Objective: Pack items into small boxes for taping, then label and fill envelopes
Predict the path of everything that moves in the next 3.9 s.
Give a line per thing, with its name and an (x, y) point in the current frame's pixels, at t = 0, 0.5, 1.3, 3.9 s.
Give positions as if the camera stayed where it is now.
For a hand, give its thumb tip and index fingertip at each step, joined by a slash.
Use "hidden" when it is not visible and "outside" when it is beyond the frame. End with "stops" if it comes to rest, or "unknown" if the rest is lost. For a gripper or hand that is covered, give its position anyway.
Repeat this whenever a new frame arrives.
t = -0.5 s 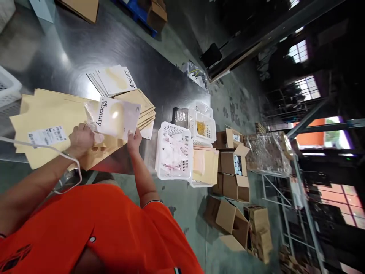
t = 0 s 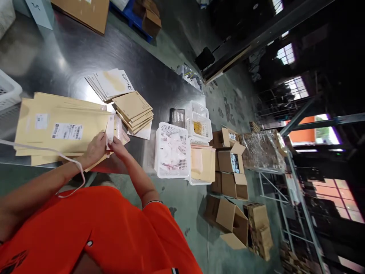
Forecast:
white beauty sachet: (145, 132) (145, 132) (147, 128) (139, 126)
yellow padded envelope with label: (71, 131) (81, 132) (83, 130) hidden
left hand: (105, 146)/(107, 136) (91, 130)/(91, 119) (90, 134)/(84, 122) unknown
right hand: (106, 139)/(109, 141) (114, 128)/(112, 126) (141, 115)/(135, 117) (146, 136)/(145, 134)

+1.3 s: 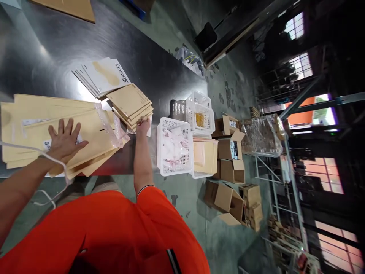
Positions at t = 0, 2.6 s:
white beauty sachet: (147, 128) (138, 125)
right hand: (139, 113)/(133, 116) (146, 136)/(145, 133)

